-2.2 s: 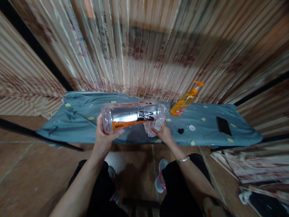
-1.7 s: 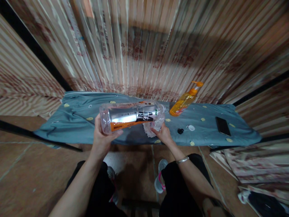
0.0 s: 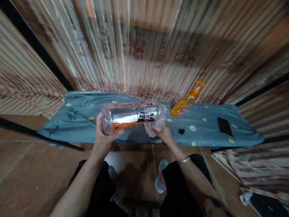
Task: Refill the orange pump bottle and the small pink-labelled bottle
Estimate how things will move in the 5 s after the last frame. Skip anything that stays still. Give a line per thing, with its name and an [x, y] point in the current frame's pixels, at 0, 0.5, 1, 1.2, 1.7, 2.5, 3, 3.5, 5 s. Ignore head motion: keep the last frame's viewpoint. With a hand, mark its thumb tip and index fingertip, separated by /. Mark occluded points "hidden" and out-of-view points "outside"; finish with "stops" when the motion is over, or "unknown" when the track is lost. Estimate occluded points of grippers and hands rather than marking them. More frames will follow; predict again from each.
left hand: [125, 131]/[109, 110] [125, 130]/[111, 111] [126, 131]/[111, 113] [125, 131]/[111, 114] [124, 130]/[112, 116] [125, 130]/[110, 115] stops

